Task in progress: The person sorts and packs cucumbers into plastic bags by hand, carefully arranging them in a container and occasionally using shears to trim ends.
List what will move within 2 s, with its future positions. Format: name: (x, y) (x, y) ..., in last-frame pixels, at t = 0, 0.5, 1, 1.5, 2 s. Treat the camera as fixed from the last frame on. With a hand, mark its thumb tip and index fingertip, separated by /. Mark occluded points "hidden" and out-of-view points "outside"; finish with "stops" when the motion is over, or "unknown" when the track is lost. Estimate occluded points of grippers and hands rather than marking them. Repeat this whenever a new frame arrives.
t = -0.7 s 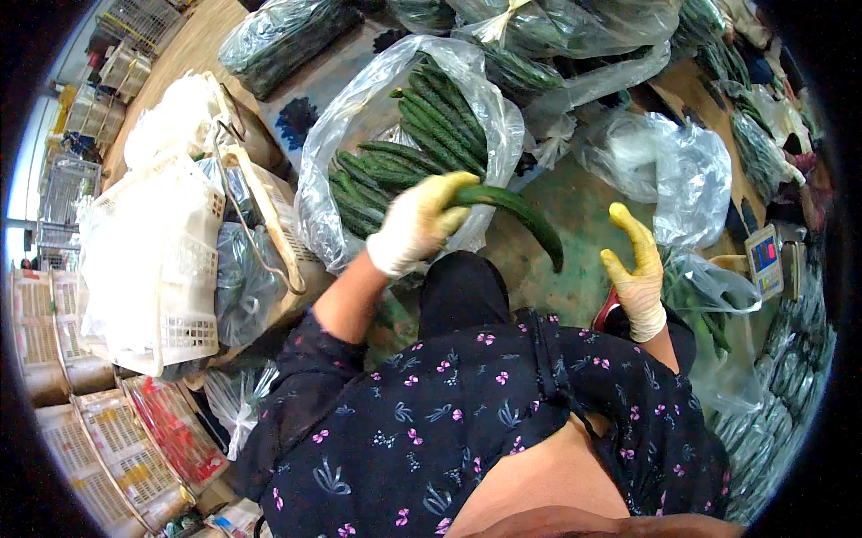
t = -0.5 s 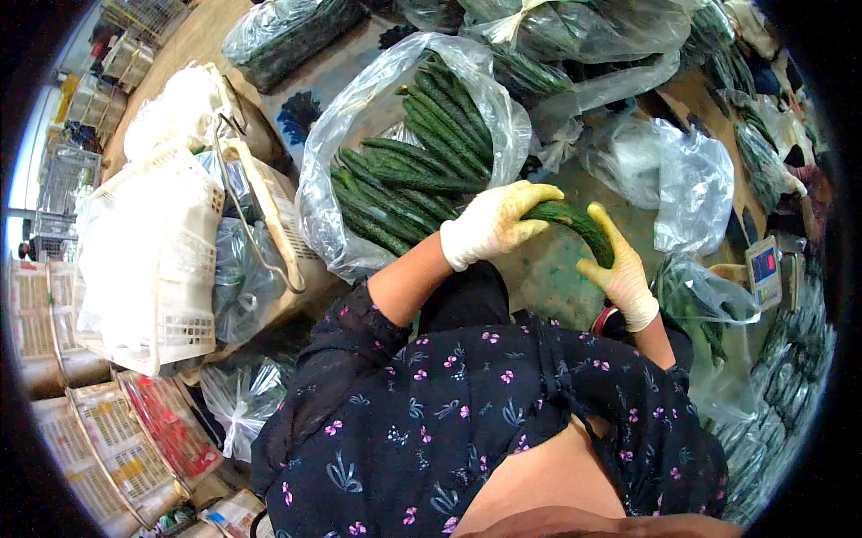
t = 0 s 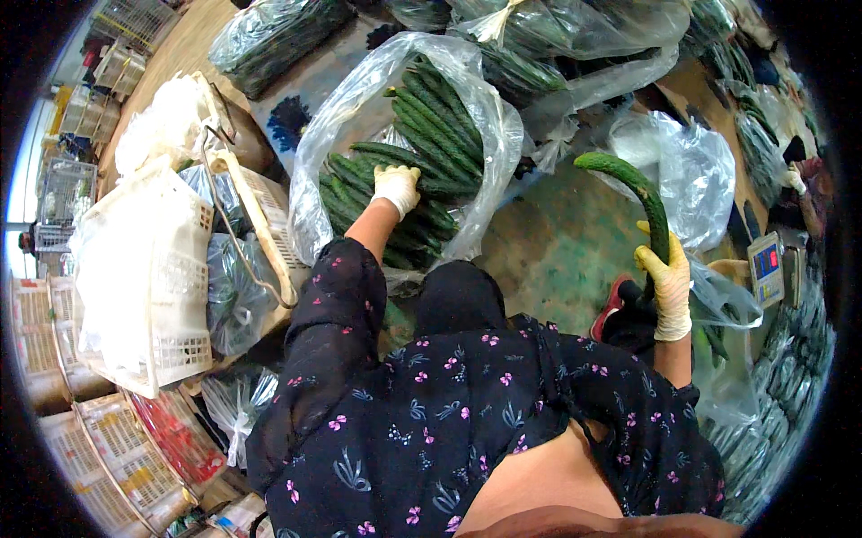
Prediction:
curved green cucumber: (648, 196) (626, 202) (612, 204) stops
left hand: (414, 193)/(414, 173) (382, 166)/(399, 152) (440, 168)/(439, 152) (441, 171)/(413, 172) (447, 133)/(429, 128)
right hand: (643, 251)/(644, 228) (629, 251)/(635, 227) stops

